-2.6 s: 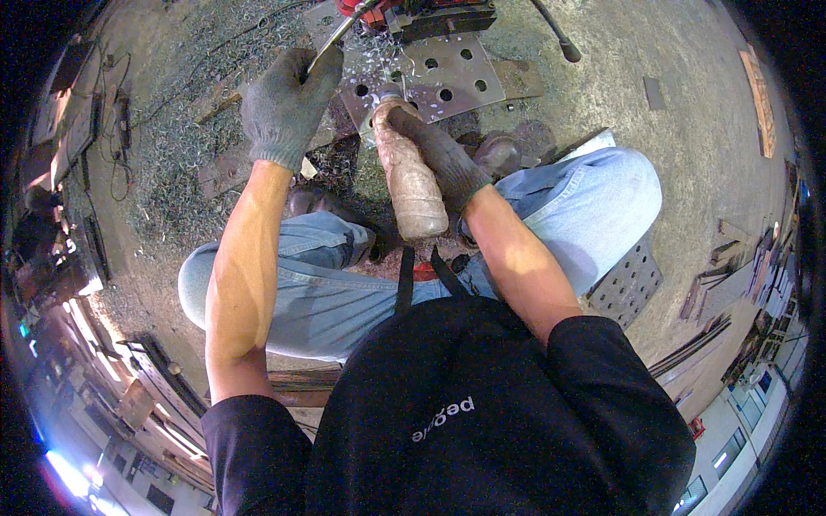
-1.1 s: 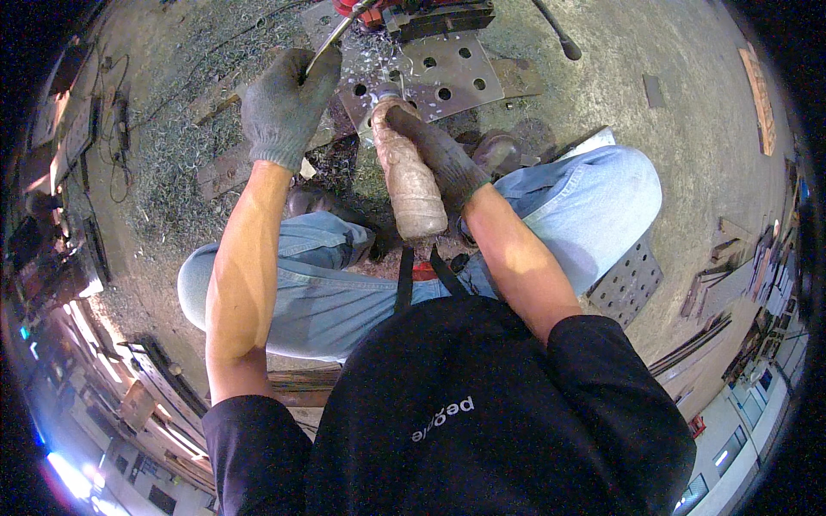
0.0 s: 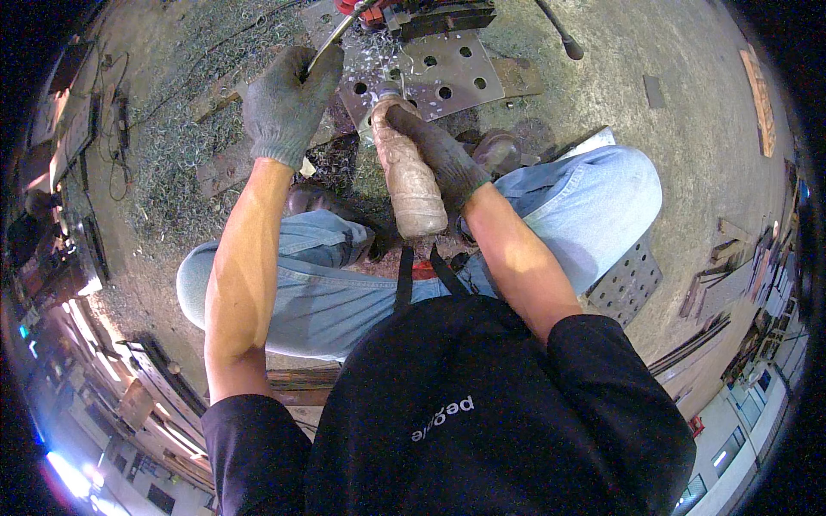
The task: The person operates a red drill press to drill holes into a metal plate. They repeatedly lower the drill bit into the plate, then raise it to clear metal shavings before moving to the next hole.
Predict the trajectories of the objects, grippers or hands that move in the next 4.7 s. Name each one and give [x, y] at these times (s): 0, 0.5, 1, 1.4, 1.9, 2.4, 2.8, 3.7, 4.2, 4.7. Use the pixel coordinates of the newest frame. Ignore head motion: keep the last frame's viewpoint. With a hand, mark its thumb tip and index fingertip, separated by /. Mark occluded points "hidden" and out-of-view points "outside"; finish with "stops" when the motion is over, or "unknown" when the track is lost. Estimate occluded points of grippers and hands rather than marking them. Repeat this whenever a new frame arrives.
drill press feed handle: [347, 22] [349, 22] [350, 21] [348, 25] [345, 27] [348, 27] [348, 28] [350, 23] [334, 23] [328, 29]
left hand: [341, 56]/[315, 62] [342, 56]/[317, 62] [342, 57]/[315, 62] [342, 55]/[319, 63] [342, 56]/[320, 62] [346, 57]/[323, 63] [345, 57]/[324, 63] [336, 56]/[328, 63] [296, 45]/[309, 62] [276, 55]/[296, 82]

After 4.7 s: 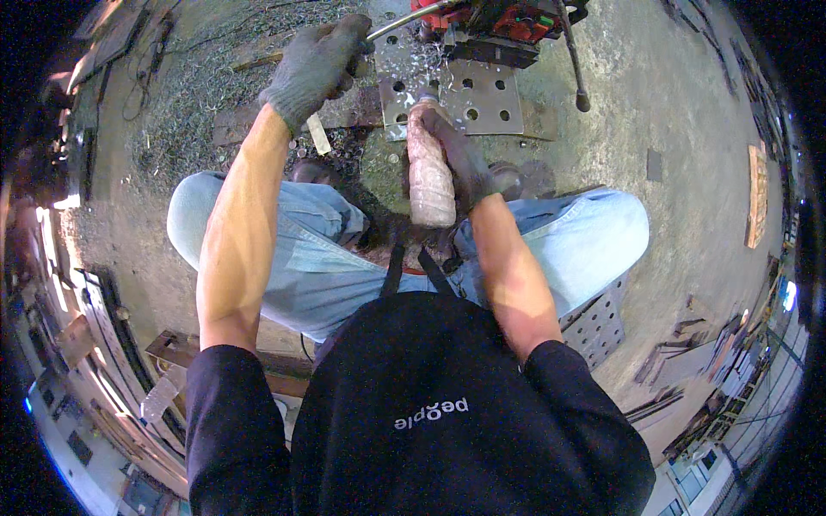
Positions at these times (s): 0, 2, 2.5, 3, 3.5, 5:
plastic coolant bottle: [430, 168] hidden [690, 167] [564, 180] [567, 187] [567, 187]
drill press feed handle: [410, 18] outside outside outside outside outside
flat metal strip: [318, 133] [318, 133] [318, 133] [318, 133] [318, 133] [321, 87]
right hand: [429, 114]/[416, 126] [552, 124]/[555, 115] [711, 156]/[711, 158] [596, 177]/[613, 184] [651, 97]/[673, 86] [621, 66]/[637, 77]

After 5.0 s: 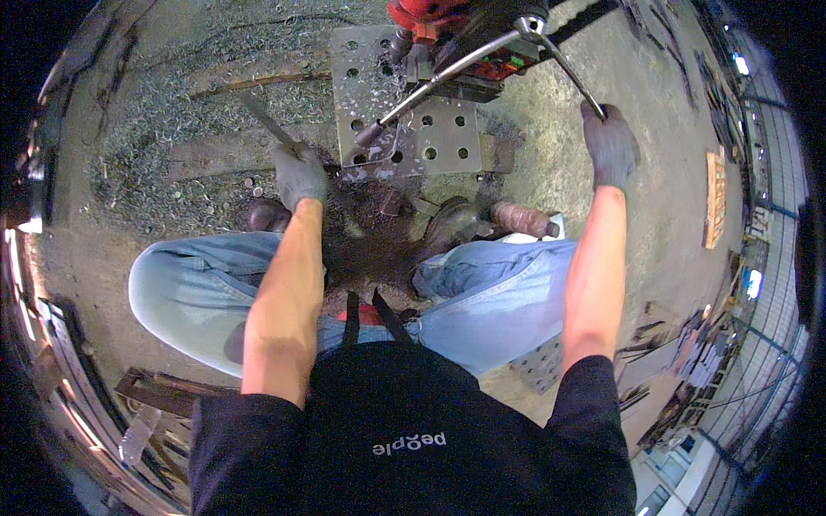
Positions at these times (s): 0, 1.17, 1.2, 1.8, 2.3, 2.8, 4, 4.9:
drill press feed handle: [528, 28] [514, 20] [513, 21] [519, 19] [527, 25] [540, 34] [541, 40] [554, 54]
flat metal strip: [276, 132] [335, 128] [331, 134] [335, 171] [365, 125] [353, 106] [276, 62] [292, 78]
left hand: [303, 146]/[291, 148] [333, 136]/[321, 136] [332, 137]/[321, 137] [336, 146]/[345, 149] [351, 162]/[348, 157] [348, 139]/[342, 132] [303, 83]/[294, 91] [310, 96]/[301, 99]
right hand: [585, 104]/[600, 111] [580, 99]/[594, 106] [581, 99]/[595, 106] [579, 97]/[596, 105] [582, 100]/[598, 107] [585, 104]/[599, 114] [524, 105]/[527, 123] [534, 111]/[537, 129]

